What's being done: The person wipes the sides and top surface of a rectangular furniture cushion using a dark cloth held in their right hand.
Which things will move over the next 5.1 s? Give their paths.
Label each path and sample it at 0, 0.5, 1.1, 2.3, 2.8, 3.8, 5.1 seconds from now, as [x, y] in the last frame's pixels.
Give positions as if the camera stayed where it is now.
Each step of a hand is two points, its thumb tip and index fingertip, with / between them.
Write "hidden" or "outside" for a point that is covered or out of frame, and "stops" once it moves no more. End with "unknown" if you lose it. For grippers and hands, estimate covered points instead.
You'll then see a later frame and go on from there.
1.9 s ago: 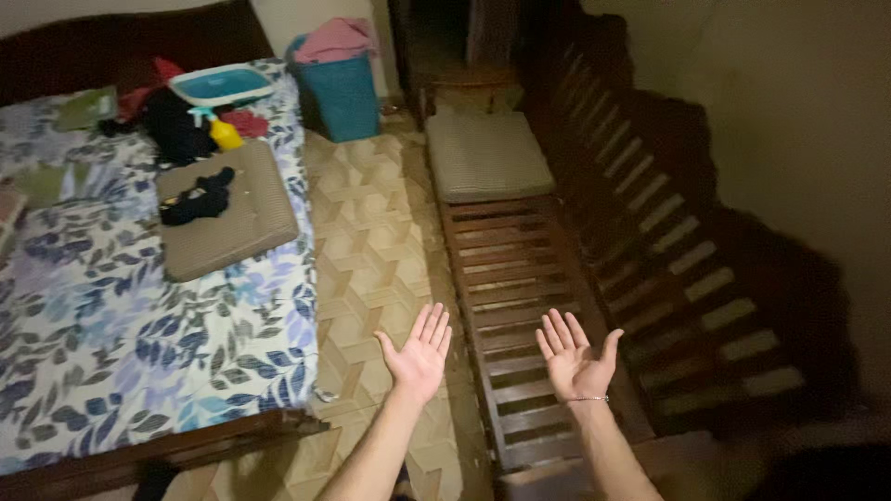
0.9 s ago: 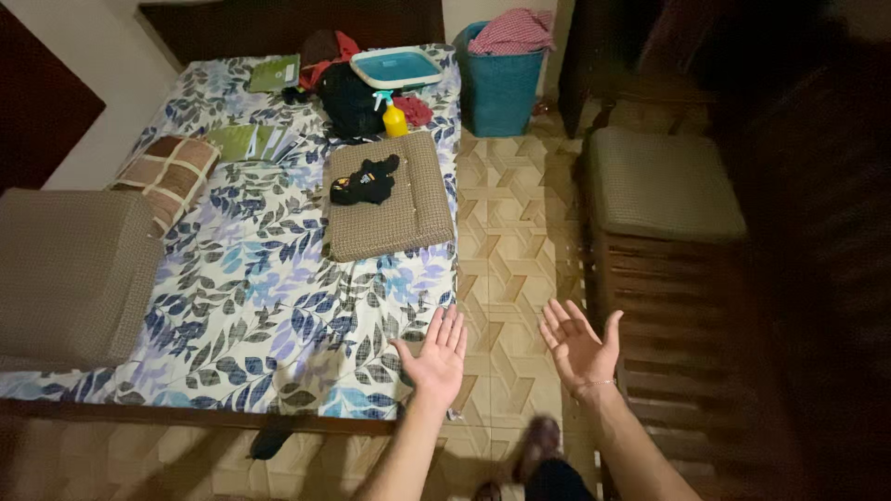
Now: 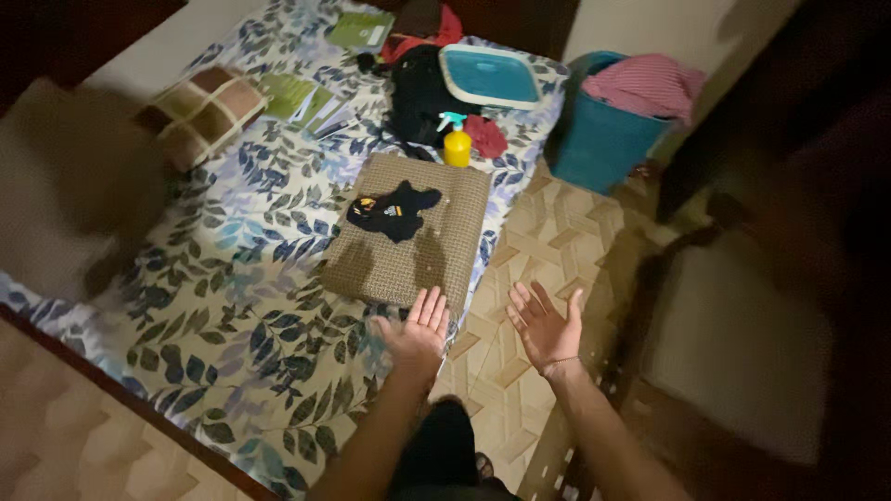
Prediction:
beige woven cushion: [409, 234] [409, 234] [409, 234] [418, 245] [456, 236] [411, 234] [404, 270]
black printed cloth: [394, 212] [394, 212] [394, 212] [392, 223] [463, 263] [435, 261] [418, 237]
left hand: [370, 316]/[428, 288] [359, 277]/[395, 249] [363, 279]/[376, 259] [450, 302]/[447, 338] [508, 307]/[500, 302] [473, 295]/[469, 316] [483, 297]/[497, 324]
right hand: [582, 290]/[532, 283] [500, 178]/[467, 196] [408, 152]/[406, 174] [402, 231]/[373, 214] [476, 245]/[448, 277] [434, 272]/[429, 277] [425, 229]/[405, 248]

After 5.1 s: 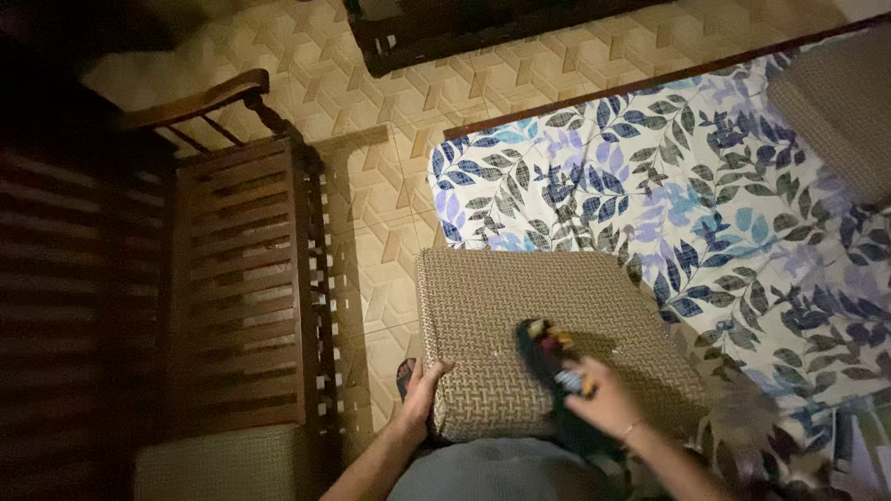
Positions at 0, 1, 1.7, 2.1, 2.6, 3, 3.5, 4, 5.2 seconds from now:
beige woven cushion: [550, 345] [539, 339] [537, 330] [539, 332] [540, 328] [535, 307] [504, 265] [497, 244] [476, 249]
black printed cloth: [568, 385] [631, 371] [554, 370] [585, 351] [558, 373] [558, 324] [558, 321] [473, 269] [581, 279]
left hand: [446, 367]/[423, 364] [445, 358]/[436, 338] [455, 354]/[445, 328] [465, 363]/[452, 331] [462, 352]/[443, 323] [469, 335]/[453, 306] [447, 301]/[431, 273] [432, 278]/[410, 266] [403, 278]/[423, 284]
right hand: [569, 400]/[569, 363] [615, 368]/[632, 353] [559, 396]/[567, 363] [565, 338]/[575, 332] [562, 390]/[578, 364] [542, 313]/[563, 311] [549, 323]/[573, 319] [474, 282]/[490, 247] [570, 279]/[583, 275]

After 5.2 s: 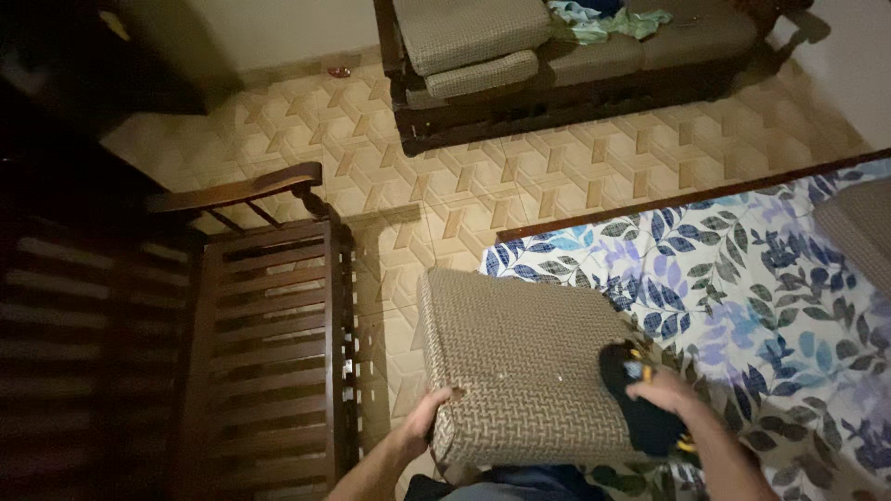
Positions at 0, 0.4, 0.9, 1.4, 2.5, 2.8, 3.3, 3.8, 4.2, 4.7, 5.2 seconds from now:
beige woven cushion: [536, 366] [577, 387] [577, 399] [577, 398] [588, 404] [583, 394] [601, 409] [606, 414] [578, 411] [593, 399] [583, 399]
black printed cloth: [640, 397] [574, 408] [620, 407] [611, 430] [606, 398] [662, 387] [487, 364] [589, 378] [633, 360] [498, 384] [684, 401]
left hand: [458, 394]/[474, 396] [464, 385]/[482, 396] [481, 385]/[490, 400] [467, 394]/[479, 394] [460, 420]/[449, 419] [465, 414]/[441, 398] [465, 448]/[443, 426] [474, 449]/[461, 437] [471, 440]/[463, 435] [472, 424]/[472, 424] [457, 397]/[472, 407]
right hand: [628, 395]/[639, 389] [564, 405]/[574, 394] [580, 400]/[601, 373] [599, 435]/[604, 409] [597, 408]/[591, 385] [636, 371]/[662, 361] [463, 370]/[460, 357] [578, 392]/[555, 371] [618, 350]/[626, 338] [489, 393]/[470, 368] [669, 406]/[678, 385]

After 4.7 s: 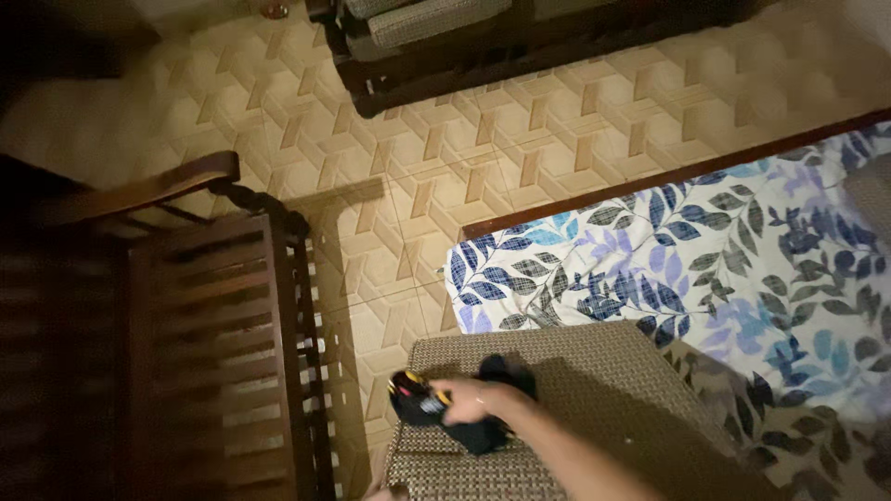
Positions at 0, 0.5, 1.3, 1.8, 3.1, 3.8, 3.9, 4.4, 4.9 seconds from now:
beige woven cushion: [564, 431] [550, 439] [537, 452] [539, 469] [540, 457] [554, 442] [550, 433] [537, 462] [546, 440]
black printed cloth: [459, 406] [666, 427] [609, 483] [526, 433] [508, 493] [467, 440] [449, 470] [642, 485] [447, 460]
left hand: [423, 465]/[429, 452] [405, 439]/[426, 440] [395, 439]/[404, 414] [393, 449]/[386, 407] [390, 434]/[405, 420] [390, 417]/[419, 413] [392, 422]/[423, 419] [391, 442]/[404, 425] [378, 407]/[418, 421]
right hand: [447, 420]/[430, 386] [649, 435]/[662, 404] [606, 486]/[606, 472] [491, 425]/[490, 409] outside/[476, 498] [438, 437]/[429, 404] [431, 493]/[405, 458] [633, 477]/[635, 460] [428, 480]/[399, 451]

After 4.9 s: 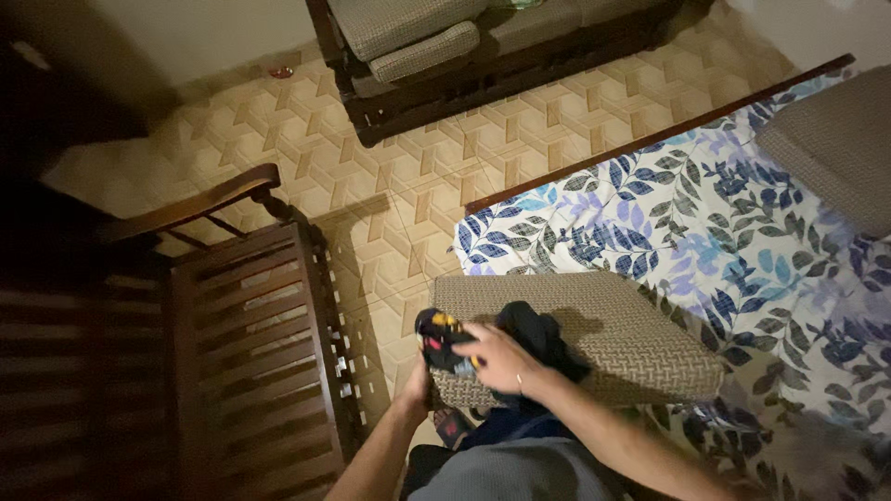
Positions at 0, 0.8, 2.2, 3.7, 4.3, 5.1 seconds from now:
beige woven cushion: [568, 338] [560, 344] [568, 262] [589, 260] [581, 272] [584, 269]
black printed cloth: [494, 348] [581, 340] [547, 278] [542, 284] [661, 219] [665, 225]
left hand: [424, 343]/[459, 352] [440, 341]/[453, 346] [486, 342]/[455, 309] [510, 343]/[481, 303] [517, 344]/[482, 306] [520, 342]/[486, 305]
right hand: [482, 366]/[454, 350] [540, 333]/[536, 325] [551, 295]/[529, 282] [545, 324]/[529, 297] [656, 219]/[659, 199] [660, 237]/[658, 209]

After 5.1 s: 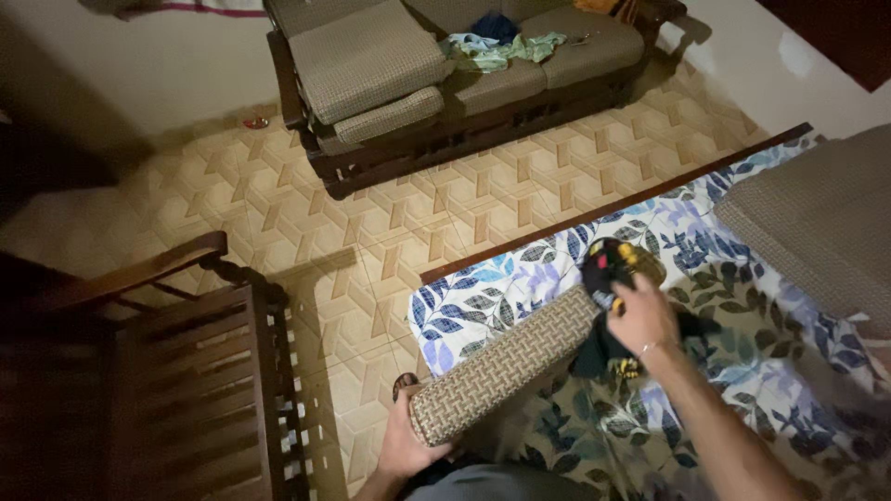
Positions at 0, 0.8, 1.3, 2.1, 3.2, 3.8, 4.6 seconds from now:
beige woven cushion: [529, 355] [537, 350] [536, 346] [537, 345] [538, 330] stops
black printed cloth: [617, 306] [602, 319] [592, 330] [606, 313] [580, 309] [572, 326] [560, 319]
left hand: [458, 437]/[426, 390] [463, 435]/[431, 387] [463, 432]/[428, 383] [462, 428]/[430, 385] [469, 413]/[435, 379] stops
right hand: [612, 319]/[611, 288] [601, 324]/[594, 294] [597, 322]/[583, 287] [611, 308]/[601, 278] [567, 314]/[575, 294] [616, 292]/[639, 264] [560, 324]/[558, 285]

